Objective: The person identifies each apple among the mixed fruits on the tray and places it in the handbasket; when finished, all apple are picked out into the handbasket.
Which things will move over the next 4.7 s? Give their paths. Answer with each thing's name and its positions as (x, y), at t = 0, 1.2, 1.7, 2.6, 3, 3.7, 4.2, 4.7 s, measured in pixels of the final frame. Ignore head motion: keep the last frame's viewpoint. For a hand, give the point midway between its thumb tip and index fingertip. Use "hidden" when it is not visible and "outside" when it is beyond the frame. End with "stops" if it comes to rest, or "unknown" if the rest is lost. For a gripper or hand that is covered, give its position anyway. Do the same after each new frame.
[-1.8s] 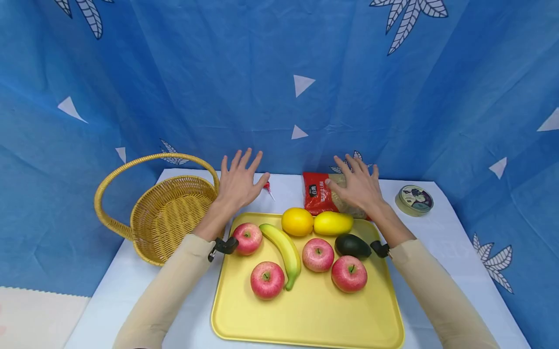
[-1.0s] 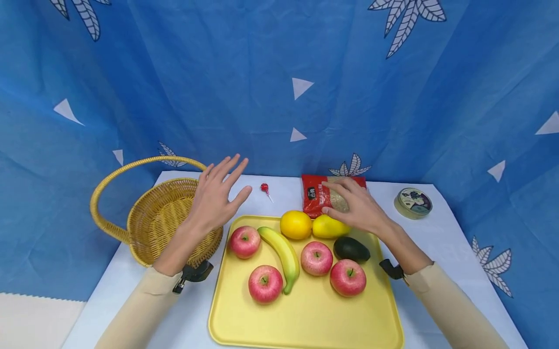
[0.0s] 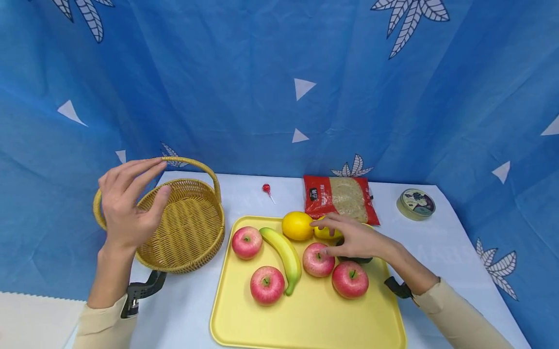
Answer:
pale pink apple: (318, 260) (318, 260) (317, 261) (318, 261) (316, 255) (304, 244) (288, 239) (273, 236)
left hand: (160, 174) (104, 183) stops
right hand: (316, 243) (312, 263) (312, 266) (311, 264) (308, 260) (297, 248) (281, 243) (264, 239)

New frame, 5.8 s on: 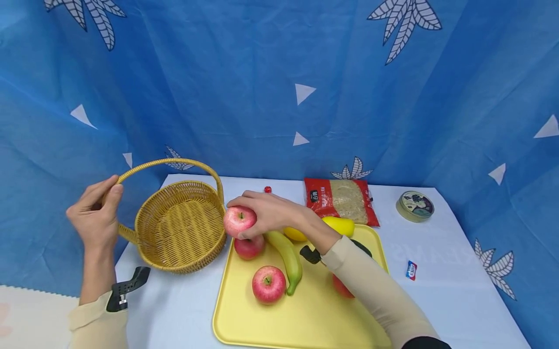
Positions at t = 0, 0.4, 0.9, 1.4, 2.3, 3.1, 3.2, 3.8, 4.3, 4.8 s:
pale pink apple: (239, 221) (230, 216) (214, 218) (201, 220) (197, 219) (192, 216) (192, 217) (193, 221) (193, 220) (194, 216)
right hand: (231, 225) (220, 220) (205, 221) (192, 223) (187, 220) (181, 218) (182, 220) (185, 224) (185, 219) (190, 214)

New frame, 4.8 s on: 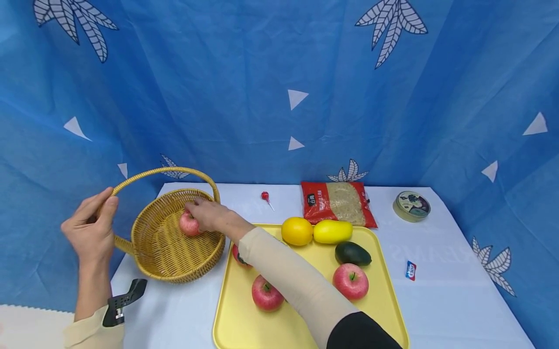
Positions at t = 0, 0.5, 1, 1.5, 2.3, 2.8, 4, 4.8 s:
right hand: (187, 222) (188, 220) (191, 227) (202, 240) (246, 261) (276, 261) (327, 271) (347, 279)

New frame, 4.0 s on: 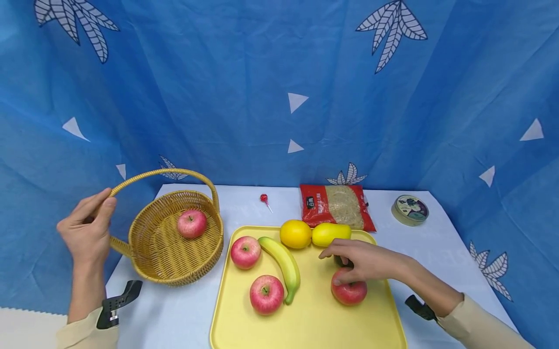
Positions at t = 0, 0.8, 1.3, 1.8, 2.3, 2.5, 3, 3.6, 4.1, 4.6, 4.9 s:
large red apple: (348, 287) (348, 287) (348, 287) (346, 287) (348, 288) (347, 288) (345, 290) (342, 291) (340, 290) (337, 291) (335, 291)
right hand: (326, 274) (345, 283) (346, 291) (344, 295) (343, 296) (343, 296) (342, 297) (340, 297) (338, 296) (334, 295) (330, 294)

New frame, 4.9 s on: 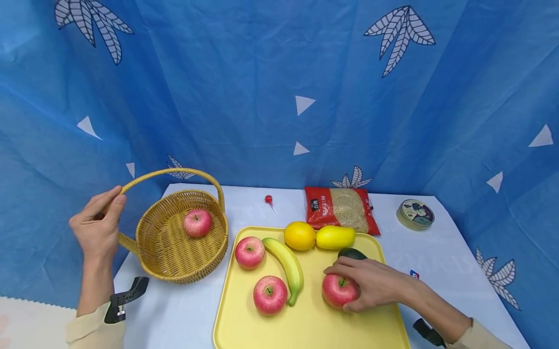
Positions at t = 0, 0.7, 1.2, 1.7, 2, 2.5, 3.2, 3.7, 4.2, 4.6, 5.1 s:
large red apple: (340, 290) (331, 287) (324, 284) (320, 281) (316, 279) (311, 276) (304, 270) (296, 267) (290, 264) (284, 264) (273, 262)
right hand: (334, 296) (324, 292) (317, 288) (313, 286) (309, 285) (303, 281) (296, 274) (289, 272) (282, 269) (276, 268) (264, 266)

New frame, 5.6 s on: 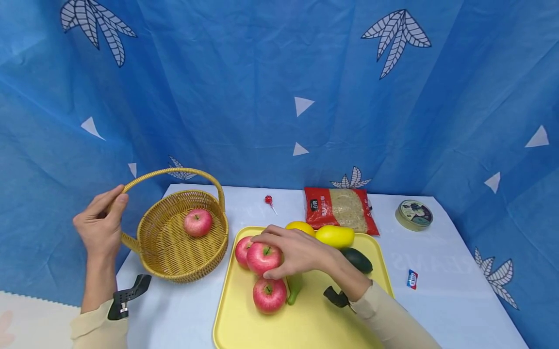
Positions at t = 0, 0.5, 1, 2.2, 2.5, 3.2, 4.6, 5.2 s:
large red apple: (264, 258) (257, 256) (251, 255) (239, 254) (236, 253) (228, 250) (214, 237) (210, 236)
right hand: (255, 262) (248, 262) (243, 262) (229, 260) (227, 259) (220, 255) (205, 239) (201, 237)

